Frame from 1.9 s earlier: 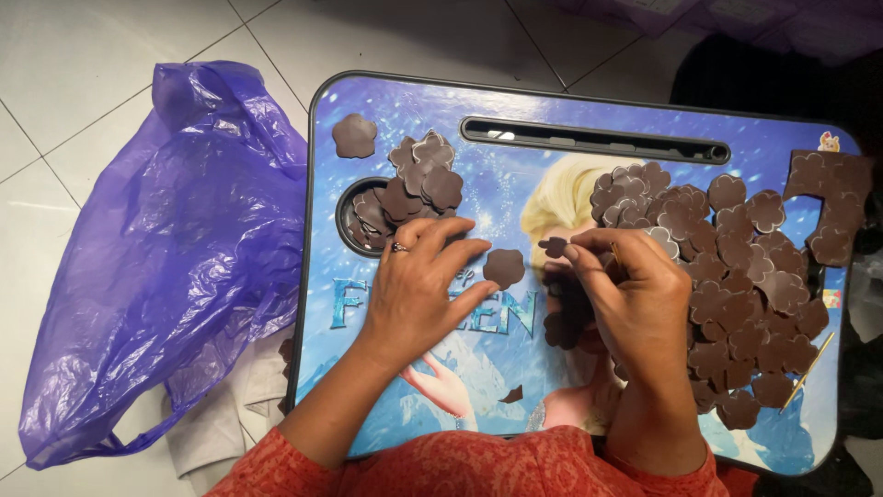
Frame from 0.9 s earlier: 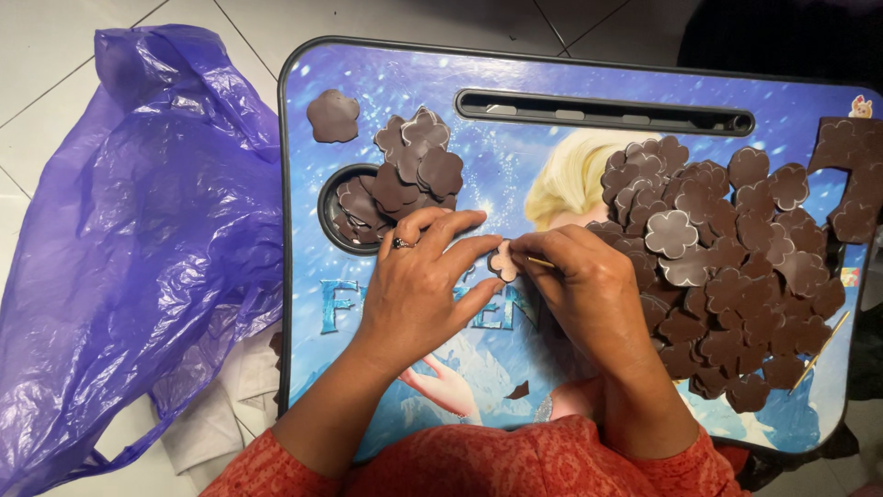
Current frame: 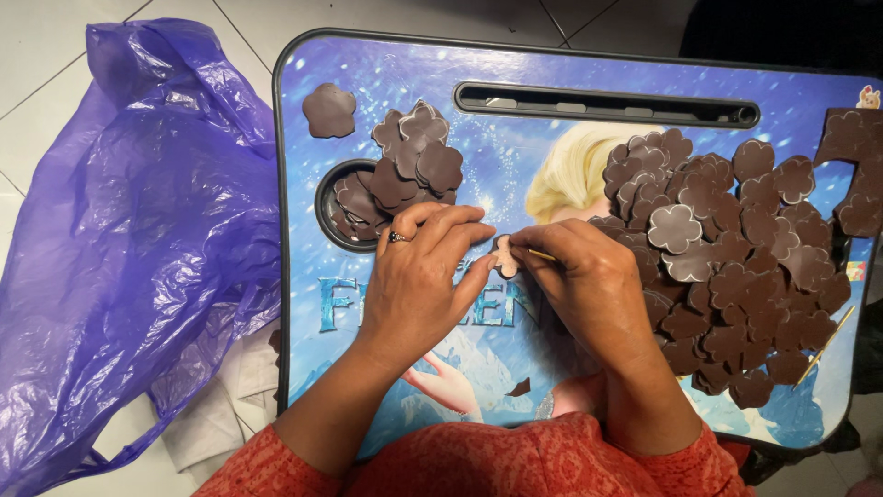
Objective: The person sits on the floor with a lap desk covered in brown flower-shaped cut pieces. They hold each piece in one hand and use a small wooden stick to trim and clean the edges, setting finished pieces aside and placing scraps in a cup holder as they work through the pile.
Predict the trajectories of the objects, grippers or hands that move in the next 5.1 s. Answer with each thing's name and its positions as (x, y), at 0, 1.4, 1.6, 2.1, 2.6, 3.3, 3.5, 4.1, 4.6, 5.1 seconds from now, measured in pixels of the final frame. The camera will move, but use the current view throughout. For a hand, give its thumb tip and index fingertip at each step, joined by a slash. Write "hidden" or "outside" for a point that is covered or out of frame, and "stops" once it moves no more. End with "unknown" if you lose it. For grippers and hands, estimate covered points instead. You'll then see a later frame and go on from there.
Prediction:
thin wooden stick: (542, 255) (558, 260) (562, 266) (575, 282) (551, 283) (546, 263) (547, 260) (556, 257) (563, 250) (570, 250)
left hand: (492, 261)/(489, 231) (490, 268)/(510, 239) (491, 284)/(515, 245) (483, 316)/(493, 275) (481, 314)/(479, 303) (477, 314)/(479, 299) (475, 315)/(480, 290) (478, 310)/(491, 262) (476, 314)/(495, 255) (483, 305)/(496, 252)
right hand: (521, 256)/(520, 236) (532, 268)/(536, 241) (565, 247)/(566, 234) (527, 267)/(523, 264) (505, 270)/(506, 268) (501, 256)/(500, 252) (500, 251)/(498, 250) (511, 242)/(511, 243) (516, 234)/(515, 235) (526, 233)/(527, 236)

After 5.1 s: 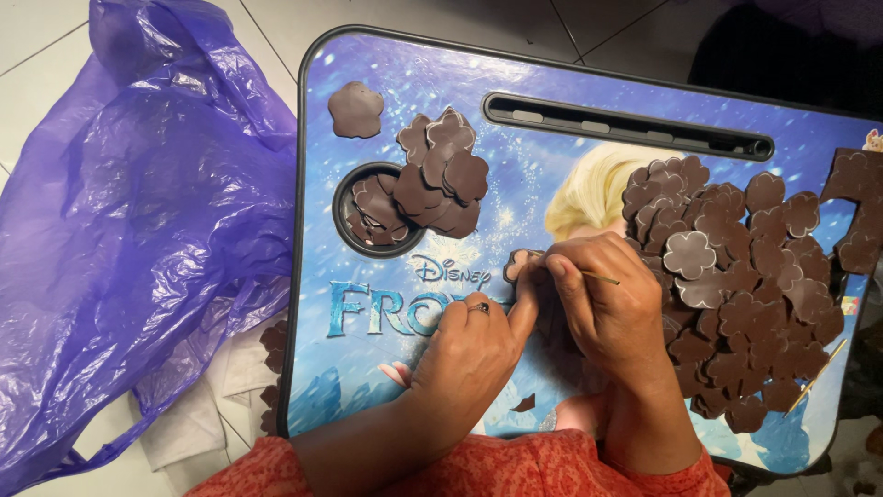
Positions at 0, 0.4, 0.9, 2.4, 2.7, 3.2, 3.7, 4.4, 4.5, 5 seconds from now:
thin wooden stick: (597, 276) (613, 274) (604, 288) (592, 301) (585, 308) (583, 307) (616, 292) (631, 280) (671, 283) (577, 274)
small tan flower template: (523, 265) (529, 263) (533, 264) (540, 273) (539, 273) (536, 271) (538, 275) (545, 273) (548, 274) (518, 256)
brown flower-shaped piece: (521, 268) (528, 265) (531, 268) (536, 274) (535, 274) (533, 273) (535, 276) (540, 272) (542, 273) (535, 278)
left hand: (498, 322)/(517, 270) (525, 318)/(530, 263) (508, 318)/(535, 264) (529, 292)/(543, 269) (526, 290)/(543, 267) (516, 290)/(540, 267) (517, 290)/(540, 269) (531, 291)/(547, 260) (541, 290)/(549, 254) (518, 265)/(508, 251)
right hand: (553, 255)/(554, 259) (570, 254)/(571, 259) (565, 273)/(571, 275) (551, 294)/(560, 293) (540, 300)/(548, 297) (540, 296)/(545, 286) (578, 274)/(573, 281) (604, 256)/(597, 263) (648, 252)/(626, 263) (562, 286)/(569, 251)

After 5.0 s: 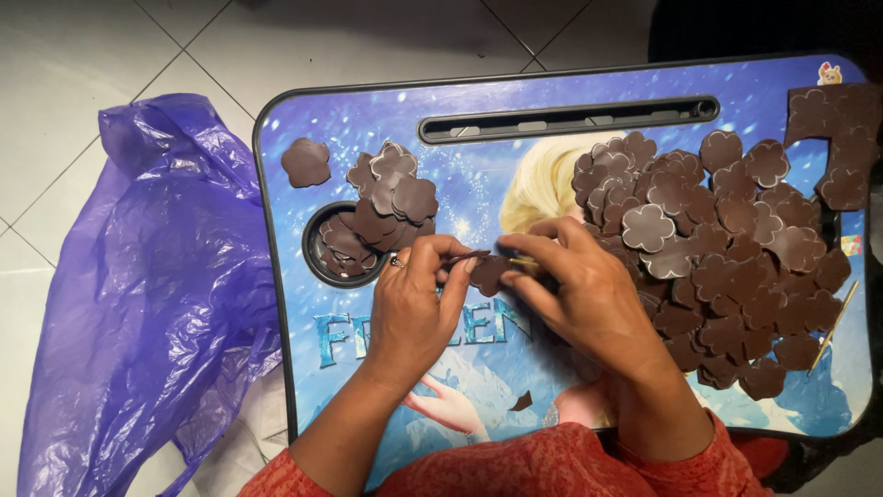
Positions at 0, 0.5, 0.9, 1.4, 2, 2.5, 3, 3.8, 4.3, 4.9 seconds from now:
thin wooden stick: (523, 262) (603, 246) (618, 245) (581, 264) (539, 286) (616, 243) (620, 241) (566, 256) (535, 265) (522, 279)
small tan flower template: (468, 255) (471, 266) (481, 272) (515, 301) (502, 296) (559, 245) (557, 247) (516, 277) (500, 283) (495, 282)
brown flower-shaped piece: (491, 273) (530, 257) (544, 260) (581, 242) (661, 221) stops
brown flower-shaped piece: (414, 199) (414, 199) (414, 199) (414, 199) (420, 206) (537, 297) (557, 310) (505, 285) (498, 283) (494, 284)
left hand: (470, 264)/(457, 253) (461, 262)/(458, 247) (470, 272)/(472, 252) (502, 307)/(496, 295) (429, 232)/(403, 185) (524, 322)/(494, 252) (547, 340)/(545, 285) (497, 313)/(482, 277) (491, 308)/(477, 277) (490, 296)/(481, 274)
right hand: (512, 276)/(509, 242) (562, 256)/(556, 241) (583, 255)/(574, 242) (590, 262)/(597, 226) (513, 301)/(512, 286) (576, 250)/(577, 225) (579, 242)/(580, 225) (534, 269)/(531, 253) (512, 275)/(514, 258) (504, 281)/(508, 261)

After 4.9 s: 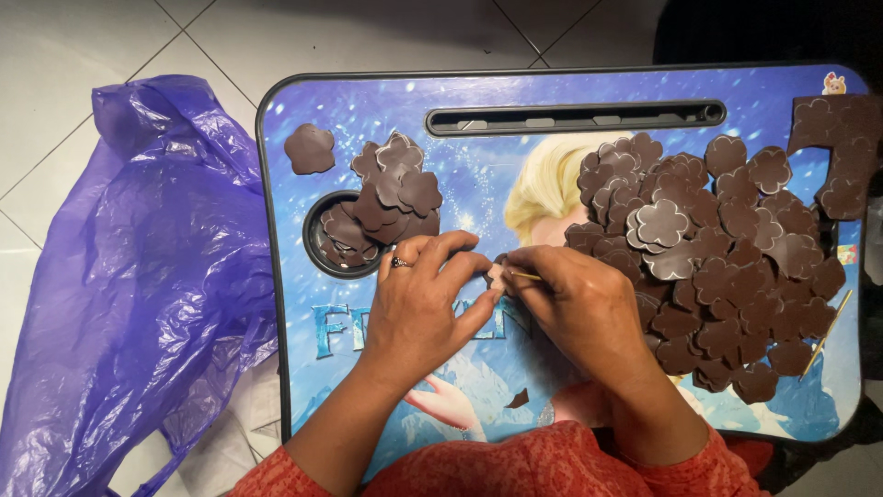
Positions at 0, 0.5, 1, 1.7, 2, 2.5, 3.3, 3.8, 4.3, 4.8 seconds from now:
thin wooden stick: (526, 275) (544, 273) (544, 270) (543, 266) (549, 265) (571, 285) (535, 299) (537, 293) (538, 287) (542, 282)
left hand: (493, 291)/(484, 269) (495, 296)/(485, 267) (497, 302)/(485, 265) (498, 300)/(485, 261) (502, 297)/(510, 269) (500, 329)/(501, 279) (479, 335)/(483, 310) (479, 335)/(487, 299) (477, 334)/(486, 302) (476, 341)/(487, 298)
right hand: (507, 276)/(512, 256) (532, 281)/(530, 262) (531, 276)/(529, 259) (529, 275)/(530, 258) (536, 272)/(537, 255) (574, 255)/(541, 250) (499, 292)/(499, 285) (499, 288)/(503, 285) (502, 280)/(502, 276) (507, 274)/(509, 272)

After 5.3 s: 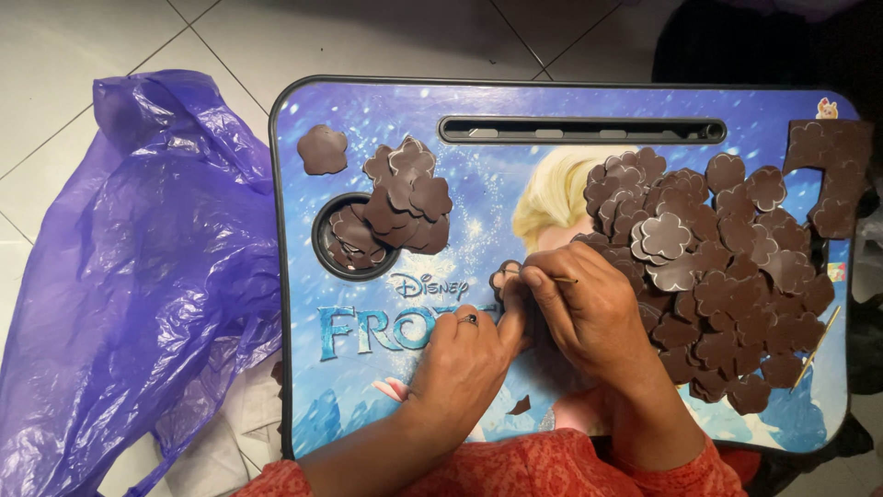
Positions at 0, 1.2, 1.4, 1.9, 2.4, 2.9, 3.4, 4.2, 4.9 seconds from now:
thin wooden stick: (561, 279) (583, 285) (580, 289) (574, 294) (562, 302) (552, 307) (564, 305) (577, 300) (549, 305)
small tan flower template: (506, 276) (519, 278) (520, 279) (522, 280) (523, 278) (524, 279) (522, 283) (519, 283) (509, 280)
left hand: (520, 338)/(500, 289) (525, 336)/(519, 281) (525, 339)/(520, 278) (518, 334)/(524, 280) (504, 307)/(523, 277) (506, 304)/(524, 277) (506, 305)/(515, 294) (491, 326)/(511, 294) (491, 351)/(495, 335)
right hand: (529, 271)/(532, 271) (553, 282)/(562, 281) (548, 287)/(557, 285) (546, 297)/(559, 294) (532, 306)/(538, 294) (523, 313)/(530, 302) (535, 307)/(542, 301) (541, 296)/(548, 293) (516, 306)/(522, 300)

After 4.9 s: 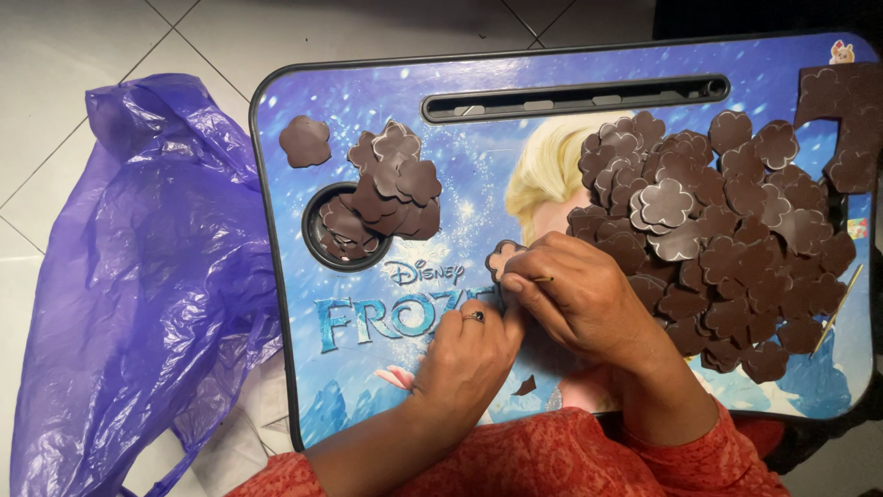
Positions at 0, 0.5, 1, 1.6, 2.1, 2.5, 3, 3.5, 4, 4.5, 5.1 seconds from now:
thin wooden stick: (542, 280) (566, 265) (553, 262) (591, 289) (580, 294) (586, 294) (617, 306) (558, 265) (553, 285) (549, 303) hidden
small tan flower template: (505, 258) (505, 259) (503, 255) (514, 259) (521, 261) (521, 260) (518, 260) (496, 256) (541, 301) (505, 298) (504, 304)
brown flower-shaped piece: (504, 260) (504, 261) (503, 257) (514, 260) (519, 261) (520, 259) (518, 260) (524, 269) (599, 235) (673, 201) (673, 201)
left hand: (491, 331)/(494, 315) (493, 333)/(498, 302) (497, 320)/(502, 287) (491, 311)/(520, 263) (493, 297)/(524, 264) (496, 295)/(524, 262) (517, 286)/(507, 239) (495, 267)/(489, 249) (525, 308)/(517, 289) (423, 204)/(402, 150) (425, 177)/(420, 144)
right hand: (508, 284)/(515, 276) (526, 258)/(528, 256) (517, 258)/(520, 251) (585, 282)/(569, 278) (576, 285)/(561, 282) (580, 284)/(566, 282) (615, 277)/(587, 280) (544, 277)/(547, 255) (573, 314)/(572, 269) (519, 297)/(510, 300) (516, 305)/(508, 292)

